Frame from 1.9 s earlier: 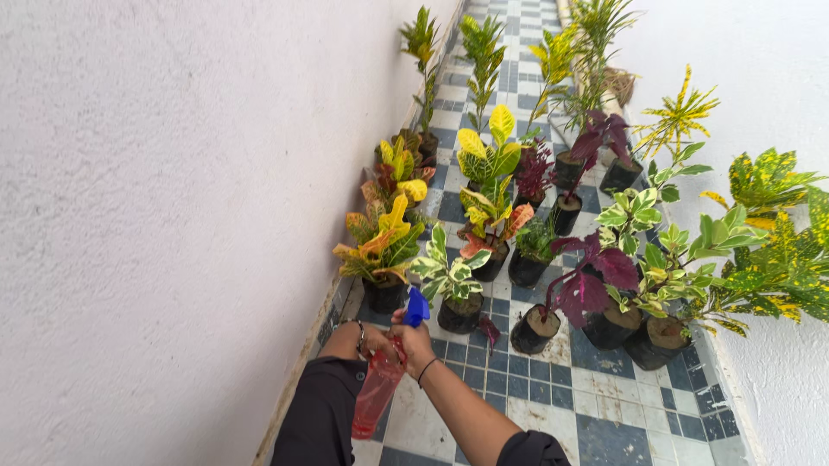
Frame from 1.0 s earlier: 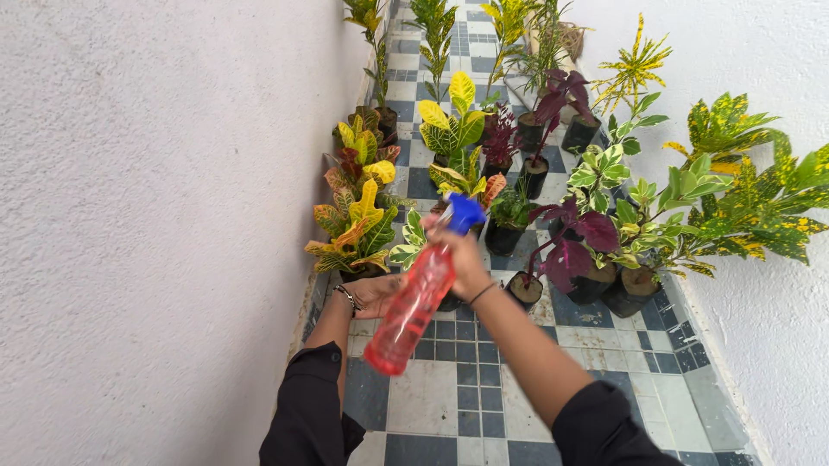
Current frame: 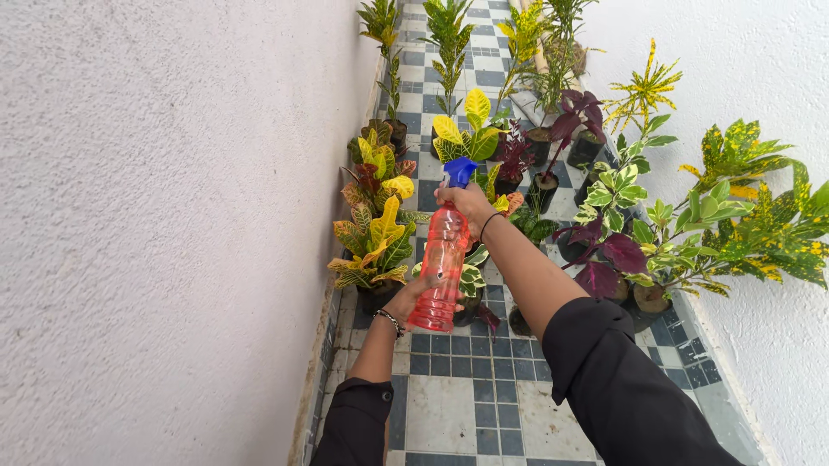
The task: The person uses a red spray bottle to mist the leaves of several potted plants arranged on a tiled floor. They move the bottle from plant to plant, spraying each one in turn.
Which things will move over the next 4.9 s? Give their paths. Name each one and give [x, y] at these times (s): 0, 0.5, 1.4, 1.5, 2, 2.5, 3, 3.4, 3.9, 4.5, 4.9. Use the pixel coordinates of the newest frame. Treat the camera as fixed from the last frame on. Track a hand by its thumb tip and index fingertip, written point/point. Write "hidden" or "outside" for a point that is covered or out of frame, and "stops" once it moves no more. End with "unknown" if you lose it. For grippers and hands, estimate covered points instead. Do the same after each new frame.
red spray bottle with blue nozzle: [446, 252] [455, 191] [443, 174] [443, 172] [473, 161] [492, 165] [526, 174] [549, 189] [556, 225] [569, 257] [590, 260]
left hand: [439, 276]/[453, 273] [461, 235]/[456, 218] [452, 205]/[441, 204] [451, 206]/[438, 204] [474, 213]/[441, 190] [491, 221]/[457, 194] [529, 234]/[501, 210] [549, 253]/[518, 222] [580, 292]/[542, 260] [611, 319]/[565, 301] [619, 322]/[598, 300]
right hand: [439, 198]/[441, 190] [436, 130]/[440, 122] [427, 129]/[424, 122] [427, 128]/[424, 121] [477, 106]/[485, 117] [495, 99]/[500, 119] [523, 107]/[535, 129] [547, 122]/[552, 136] [533, 159]/[537, 176] [531, 197]/[541, 215] [558, 195]/[575, 213]

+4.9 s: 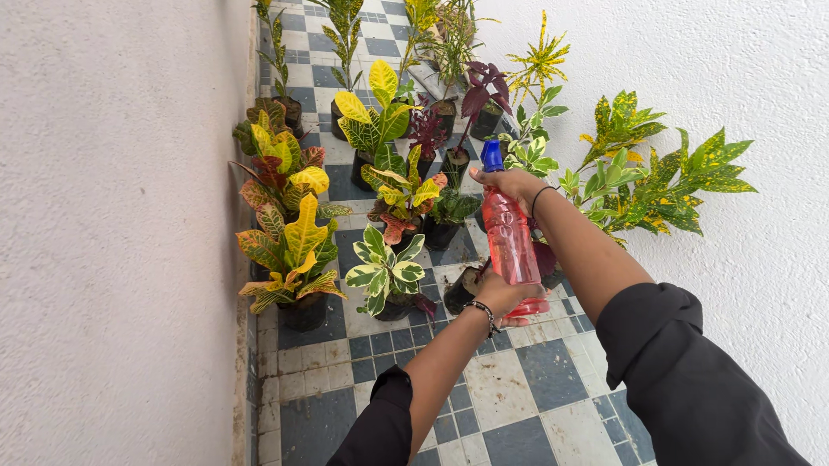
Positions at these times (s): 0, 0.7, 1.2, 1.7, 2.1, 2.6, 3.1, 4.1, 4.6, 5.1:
red spray bottle with blue nozzle: [509, 236] [498, 192] [496, 177] [519, 171] [526, 149] [505, 156] [495, 168] [454, 224] [481, 226] [525, 189]
left hand: [542, 293]/[519, 272] [510, 261]/[474, 234] [502, 239]/[479, 210] [518, 238]/[488, 195] [526, 208]/[479, 160] [495, 203]/[468, 174] [492, 209]/[466, 182] [452, 271]/[421, 237] [472, 283]/[439, 249] [516, 233]/[489, 202]
right hand: [473, 173]/[490, 190] [488, 123]/[494, 142] [490, 110]/[498, 126] [516, 112]/[530, 96] [542, 97]/[561, 86] [522, 104]/[538, 119] [512, 118]/[525, 134] [473, 173]/[473, 188] [497, 180]/[504, 196] [541, 137]/[568, 147]

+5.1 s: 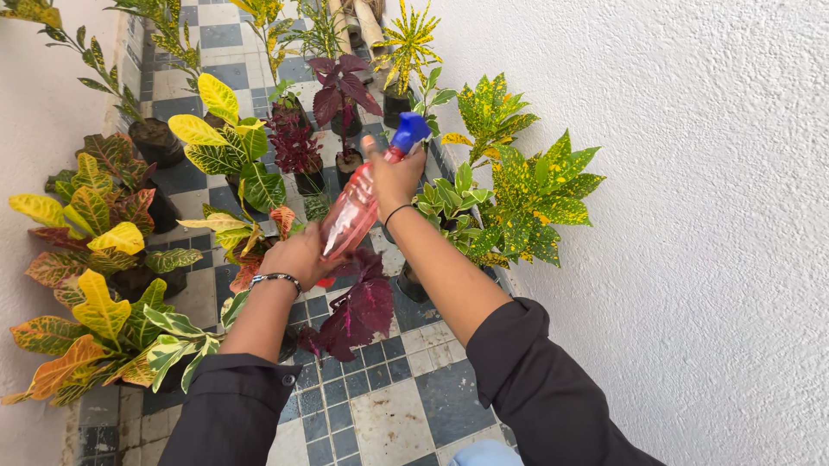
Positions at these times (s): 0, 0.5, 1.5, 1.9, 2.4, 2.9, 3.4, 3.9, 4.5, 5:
red spray bottle with blue nozzle: [356, 206] [394, 197] [311, 268] [371, 308] [419, 327] [418, 330] [430, 325] [417, 341] [409, 380] [440, 386]
left hand: [344, 262]/[315, 227] [373, 254]/[347, 209] [290, 345]/[258, 276] [380, 389]/[337, 334] [432, 413]/[388, 352] [423, 413]/[382, 347] [429, 411]/[394, 343] [427, 423]/[375, 360] outside/[365, 391] outside/[406, 404]
right hand: [363, 142]/[410, 143] [416, 139]/[443, 156] [355, 217]/[365, 203] [357, 245]/[404, 206] [412, 274]/[421, 252] [423, 259]/[430, 252] [437, 263]/[448, 246] [417, 278]/[427, 251] [442, 278]/[406, 269] [431, 296]/[416, 298]

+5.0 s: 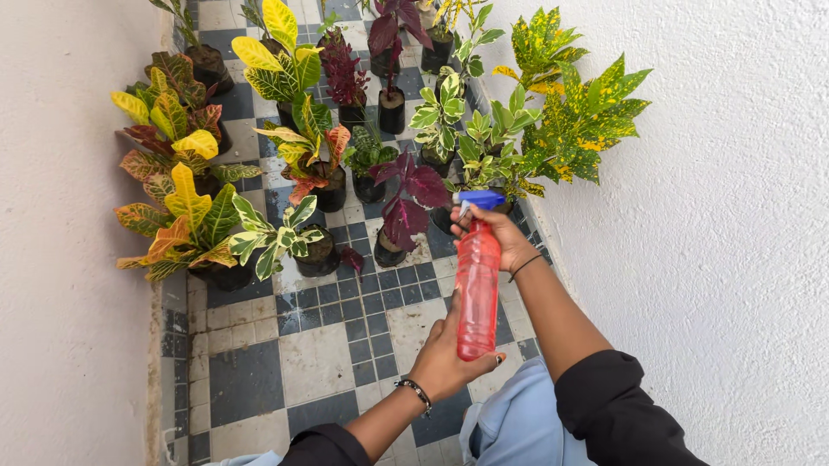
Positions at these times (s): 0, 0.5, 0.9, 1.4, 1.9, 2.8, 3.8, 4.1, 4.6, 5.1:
red spray bottle with blue nozzle: [478, 278] [459, 296] [475, 264] [427, 216] [375, 179] [263, 165] [329, 205] [341, 215] [275, 202] [241, 205]
left hand: [498, 362]/[449, 290] [476, 369]/[429, 304] [471, 363]/[437, 277] [416, 295]/[373, 218] [336, 242]/[332, 216] [232, 223]/[237, 223] [352, 214]/[280, 170] [361, 224]/[298, 181] [291, 184]/[218, 172] [269, 190]/[181, 178]
right hand: [474, 205]/[457, 211] [440, 228]/[439, 232] [473, 188]/[471, 185] [435, 130]/[432, 130] [373, 102]/[381, 113] [268, 82]/[276, 98] [293, 155]/[294, 143] [308, 166]/[307, 157] [219, 163]/[208, 144] [190, 175]/[164, 145]

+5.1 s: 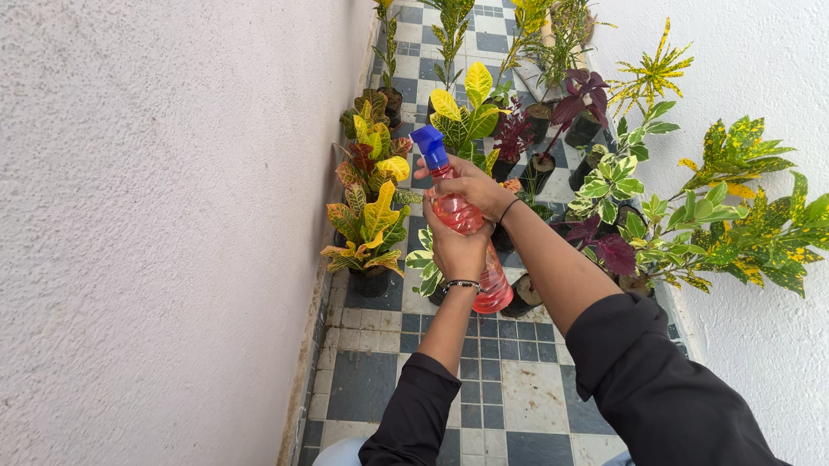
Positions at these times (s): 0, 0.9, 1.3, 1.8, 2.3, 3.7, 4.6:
red spray bottle with blue nozzle: [464, 227] [472, 264] [508, 283] [552, 345] [561, 342] [522, 359] [538, 368]
left hand: [493, 221]/[424, 192] [497, 248]/[425, 241] [534, 275]/[470, 253] [578, 347]/[519, 308] [580, 352]/[525, 306] [540, 352]/[501, 321] [538, 360]/[543, 351]
right hand: [436, 192]/[419, 162] [428, 230]/[418, 227] [477, 239]/[464, 229] [531, 298]/[520, 292] [548, 295]/[530, 282] [506, 301]/[498, 299] [523, 310]/[532, 304]

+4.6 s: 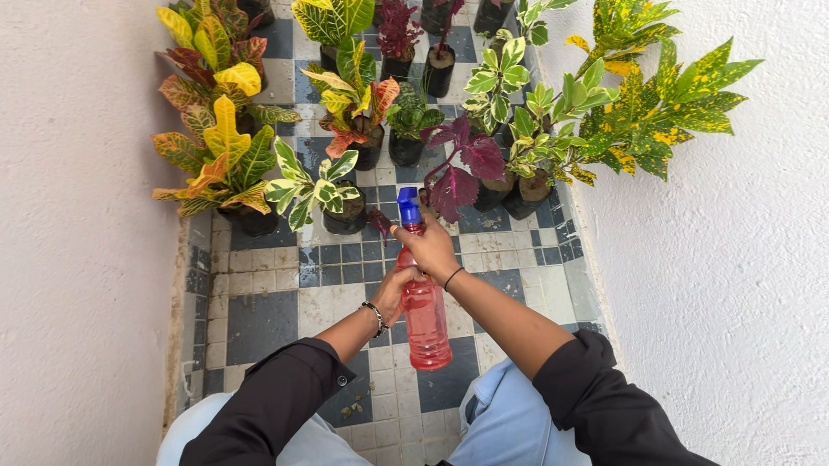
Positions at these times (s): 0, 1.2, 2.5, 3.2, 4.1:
red spray bottle with blue nozzle: [420, 283] [496, 250] [491, 239] [478, 223] [465, 204]
left hand: [419, 276]/[428, 265] [513, 262]/[475, 214] [496, 254]/[505, 212] [494, 220]/[466, 201] [479, 209]/[452, 191]
right hand: [394, 229]/[410, 220] [501, 211]/[503, 193] [530, 212]/[530, 209] [469, 173]/[487, 162] [462, 155]/[477, 150]

